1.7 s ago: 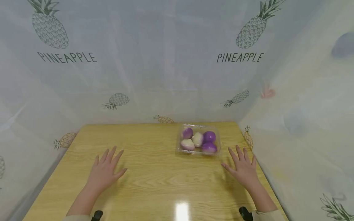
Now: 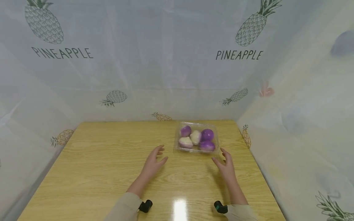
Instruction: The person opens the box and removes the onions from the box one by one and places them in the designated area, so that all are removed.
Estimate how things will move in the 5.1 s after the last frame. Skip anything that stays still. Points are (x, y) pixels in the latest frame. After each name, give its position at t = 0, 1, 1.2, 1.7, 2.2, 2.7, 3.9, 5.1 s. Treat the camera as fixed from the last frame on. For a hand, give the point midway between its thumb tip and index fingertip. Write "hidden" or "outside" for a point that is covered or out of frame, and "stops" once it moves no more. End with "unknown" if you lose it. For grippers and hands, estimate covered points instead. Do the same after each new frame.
clear plastic clamshell box: (197, 138) (197, 138) (198, 137) (193, 139) (185, 142) (177, 147) (172, 154) (172, 153)
white onion with purple base: (196, 137) (196, 137) (196, 137) (191, 139) (183, 142) (176, 146) (171, 152) (170, 151)
purple onion with pale base: (207, 145) (207, 145) (207, 145) (203, 148) (195, 150) (188, 154) (184, 160) (185, 158)
left hand: (166, 153) (178, 151) (178, 151) (172, 152) (163, 155) (155, 161) (148, 171) (152, 175)
right hand: (218, 154) (216, 152) (216, 152) (212, 155) (204, 158) (197, 162) (193, 167) (165, 178)

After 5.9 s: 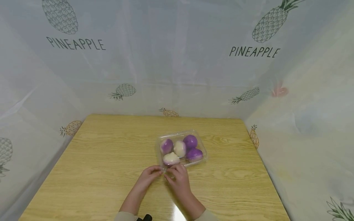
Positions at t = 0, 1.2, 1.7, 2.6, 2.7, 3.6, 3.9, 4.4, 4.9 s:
left hand: (163, 173) (164, 171) (166, 167) (166, 165) (166, 165) (162, 162) (160, 161) stops
right hand: (165, 176) (165, 174) (168, 168) (166, 165) (166, 165) (164, 163) (164, 161) (164, 157) (163, 153)

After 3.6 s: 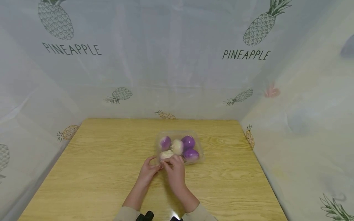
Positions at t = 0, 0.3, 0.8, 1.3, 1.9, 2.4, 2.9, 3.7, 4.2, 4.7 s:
white onion with purple base: (178, 147) (177, 147) (177, 148) (176, 148) hidden hidden (176, 156) stops
purple onion with pale base: (191, 155) (191, 156) (190, 157) (190, 157) (189, 156) (190, 162) (186, 165) stops
left hand: (159, 164) (157, 162) (156, 164) (155, 165) (154, 165) (155, 166) (156, 168) (153, 171) stops
right hand: (161, 165) (161, 162) (161, 158) (160, 155) (157, 150) (158, 141) (159, 133) (177, 126) (194, 123) (201, 118)

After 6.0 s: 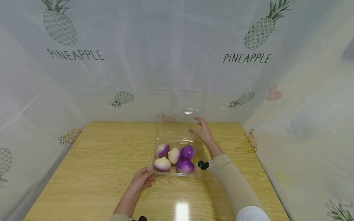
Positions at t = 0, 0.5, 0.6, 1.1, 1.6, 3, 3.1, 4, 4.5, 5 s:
white onion with purple base: (174, 156) (174, 156) (174, 156) (174, 156) (174, 156) (176, 154) (176, 154) (190, 141) (202, 138) (206, 142)
right hand: (193, 123) (190, 129) (189, 131) (182, 140) (175, 149) (174, 155) (174, 155) (191, 142) (204, 139) (209, 142)

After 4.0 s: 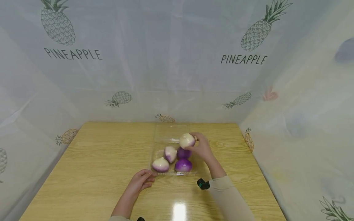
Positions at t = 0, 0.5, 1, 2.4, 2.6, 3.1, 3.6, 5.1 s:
white onion with purple base: (187, 141) (199, 138) (203, 142) (197, 143) stops
right hand: (188, 142) (201, 140) (206, 142) (200, 143) (200, 143) (202, 146) (204, 146) (190, 159)

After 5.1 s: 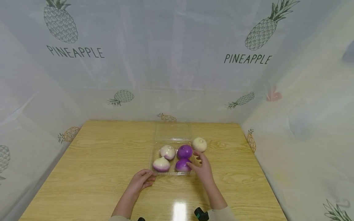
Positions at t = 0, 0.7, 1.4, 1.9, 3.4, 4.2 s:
purple onion with pale base: (184, 166) (184, 166) (184, 166) (183, 164) (212, 157) (215, 151)
right hand: (191, 159) (186, 166) (185, 167) (186, 166) (217, 159) (218, 151)

